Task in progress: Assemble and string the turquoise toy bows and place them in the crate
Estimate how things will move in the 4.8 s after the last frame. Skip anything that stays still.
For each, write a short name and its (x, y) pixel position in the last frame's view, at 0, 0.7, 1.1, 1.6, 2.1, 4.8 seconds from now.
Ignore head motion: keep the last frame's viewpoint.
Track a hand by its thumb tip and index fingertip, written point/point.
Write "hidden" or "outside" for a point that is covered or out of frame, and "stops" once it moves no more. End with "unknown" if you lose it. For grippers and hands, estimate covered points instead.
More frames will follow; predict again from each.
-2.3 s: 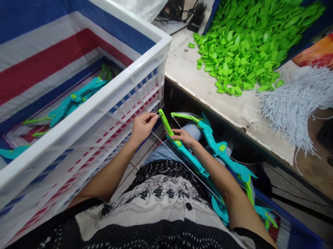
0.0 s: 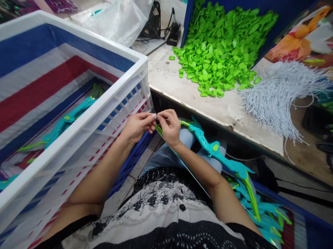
turquoise toy bow with green tips: (191, 166) (194, 169) (195, 172) (195, 175) (197, 177) (41, 118)
turquoise toy bow with green tips: (214, 149) (214, 149) (214, 149) (214, 149) (222, 159) (28, 110)
white bowstring: (183, 163) (187, 165) (186, 168) (177, 170) (168, 171) hidden
left hand: (158, 116)/(156, 118) (154, 113)/(153, 115) (161, 119)/(158, 117) (158, 124)/(160, 124) (136, 142)/(135, 137) (46, 129)/(39, 125)
right hand: (159, 116)/(156, 117) (157, 115)/(153, 114) (159, 116)/(158, 119) (160, 121)/(158, 123) (198, 140)/(202, 133) (99, 91)/(93, 90)

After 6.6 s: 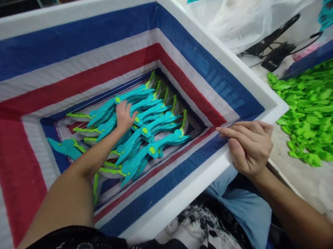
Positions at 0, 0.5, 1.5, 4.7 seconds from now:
left hand: (137, 113)/(132, 106) (162, 145)/(160, 134) (151, 123)/(146, 115) outside

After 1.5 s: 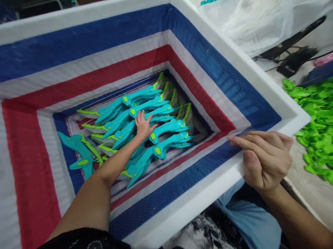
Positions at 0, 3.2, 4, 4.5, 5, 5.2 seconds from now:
left hand: (156, 124)/(152, 116) outside outside (251, 242)/(250, 228) (257, 219)/(249, 202) (257, 197)/(263, 185)

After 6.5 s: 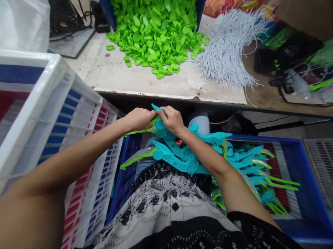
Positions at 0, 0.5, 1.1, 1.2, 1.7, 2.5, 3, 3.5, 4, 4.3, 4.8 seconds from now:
turquoise toy bow with green tips: (193, 133) (191, 123) (187, 125) (187, 125) (185, 120) (188, 117) (187, 119) (188, 120) (188, 119) (189, 121) (188, 123)
small green plastic cap: hidden hidden hidden hidden (185, 72) (186, 84) (193, 88) (186, 125) (185, 124) (186, 126) hidden
left hand: (151, 124)/(153, 114) (158, 123)/(160, 118) (177, 135)/(177, 127) (180, 135)/(181, 123) (179, 131)/(181, 116) (182, 124)/(184, 117) (185, 119)/(184, 119) (186, 118)/(185, 121) (188, 124)/(182, 121) (189, 126)/(184, 122) (185, 128)/(183, 119)
right hand: (156, 110)/(157, 109) (166, 118)/(167, 111) (175, 73)/(174, 74) (175, 66)/(174, 66) (184, 71)/(179, 66) (188, 80)/(184, 78) (194, 90)/(189, 87) (186, 130)/(184, 123) (183, 128)/(187, 111) (183, 131)/(186, 112) (187, 128)/(185, 116)

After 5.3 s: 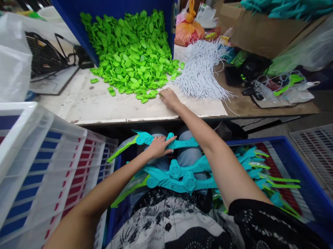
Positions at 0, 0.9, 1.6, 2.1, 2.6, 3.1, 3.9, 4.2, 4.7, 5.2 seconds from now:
white bowstring: hidden hidden hidden (229, 105) (231, 102) (237, 117) (236, 119) (234, 119) (233, 122) (214, 128)
small green plastic cap: (161, 95) (171, 140) (172, 143) (168, 139) (168, 136) (167, 138) (166, 137) (166, 137) stops
left hand: (173, 150)/(176, 136) (173, 128)/(169, 137) (174, 139)/(172, 140) (172, 135)/(169, 135) (191, 137)/(191, 137) (221, 151)/(220, 153) (227, 152)/(231, 154) (229, 153)/(231, 153) (219, 147)/(218, 148) unknown
right hand: (161, 96)/(158, 94) (170, 142)/(169, 139) (170, 145)/(172, 134) (187, 124)/(185, 122) (238, 114)/(235, 115) (238, 150)/(237, 151) (235, 150)/(233, 151) (235, 149)/(232, 150) (231, 151)/(236, 143) (232, 144)/(237, 135)

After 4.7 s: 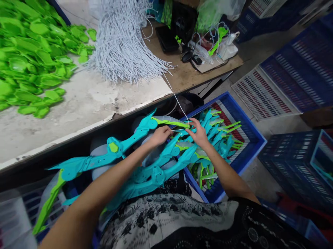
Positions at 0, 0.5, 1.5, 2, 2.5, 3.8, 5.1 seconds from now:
turquoise toy bow with green tips: (114, 149) (122, 144) (125, 143) (113, 150) (110, 155) (81, 186) (108, 177)
white bowstring: (177, 101) (155, 118) (57, 194) (60, 191) (48, 196) outside (58, 225)
small green plastic cap: (113, 147) (121, 142) hidden hidden hidden hidden hidden
right hand: (186, 129)/(189, 119) (186, 122)/(187, 111) (121, 149)/(111, 145) (122, 149)/(111, 145) (109, 152)/(104, 147) outside outside

